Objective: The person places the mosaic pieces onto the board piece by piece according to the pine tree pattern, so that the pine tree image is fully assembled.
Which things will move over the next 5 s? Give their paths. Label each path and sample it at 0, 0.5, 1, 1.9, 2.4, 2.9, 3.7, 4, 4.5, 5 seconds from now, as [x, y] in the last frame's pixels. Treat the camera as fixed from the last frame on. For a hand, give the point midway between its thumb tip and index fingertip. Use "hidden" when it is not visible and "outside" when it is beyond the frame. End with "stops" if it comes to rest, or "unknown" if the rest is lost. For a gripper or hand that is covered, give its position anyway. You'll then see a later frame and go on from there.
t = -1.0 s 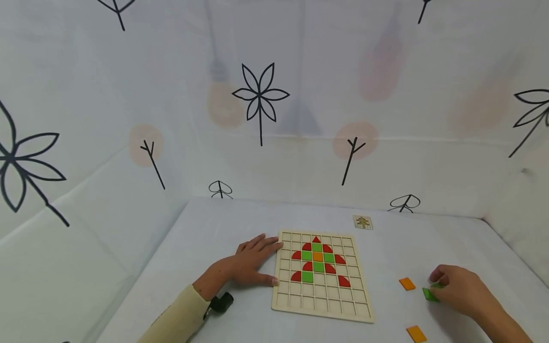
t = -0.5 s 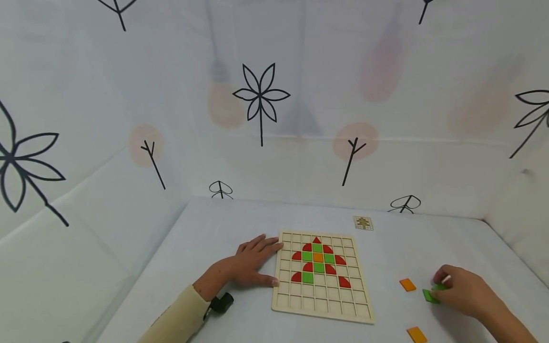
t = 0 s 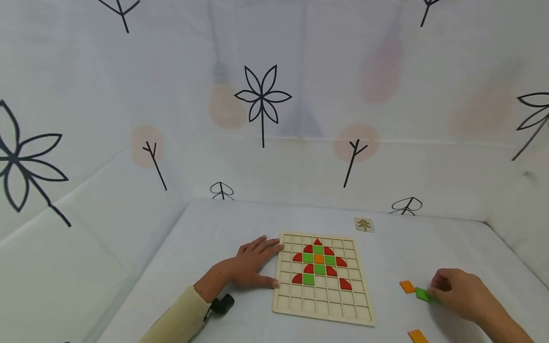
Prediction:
green square mosaic tile: hidden [396, 288] [356, 280] [333, 280] stops
orange square mosaic tile: [407, 287] [407, 287] [407, 287] [407, 287] [407, 287] [407, 287] [401, 283] [400, 285] [401, 286] [392, 284]

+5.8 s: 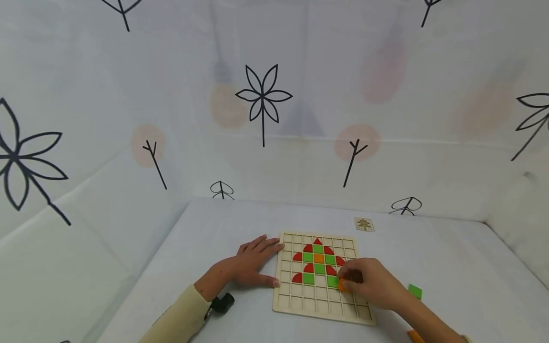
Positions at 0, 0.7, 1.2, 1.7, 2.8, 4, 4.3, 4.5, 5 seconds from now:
orange square mosaic tile: [342, 284] [321, 278] stops
green square mosaic tile: [415, 292] [415, 292] [415, 292] [415, 292] [415, 292] [400, 291] [381, 289] [367, 288] [334, 289]
right hand: [348, 285] [328, 277] [326, 278] [334, 279] [410, 287] [407, 292] [389, 290] [375, 289] [343, 290]

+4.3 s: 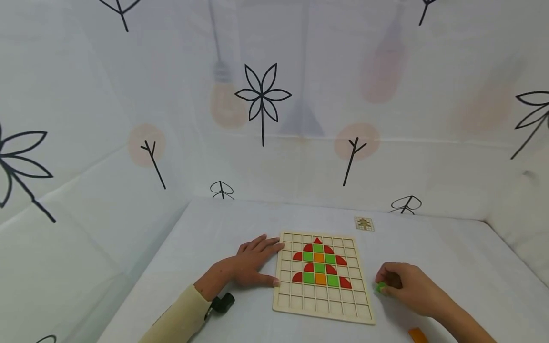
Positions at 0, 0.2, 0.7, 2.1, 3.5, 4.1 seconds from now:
green square mosaic tile: [381, 288] [368, 287] [334, 288] [322, 292] stops
right hand: [389, 289] [375, 288] [343, 290] [335, 295] [424, 331] [418, 339]

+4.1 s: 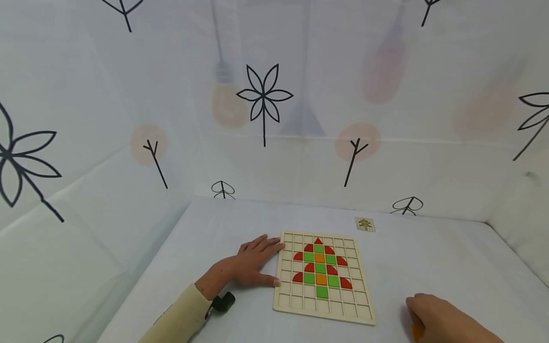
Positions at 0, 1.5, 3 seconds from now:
orange square mosaic tile: [418, 332] [356, 299] [322, 303]
right hand: [418, 340] [362, 301] [328, 302]

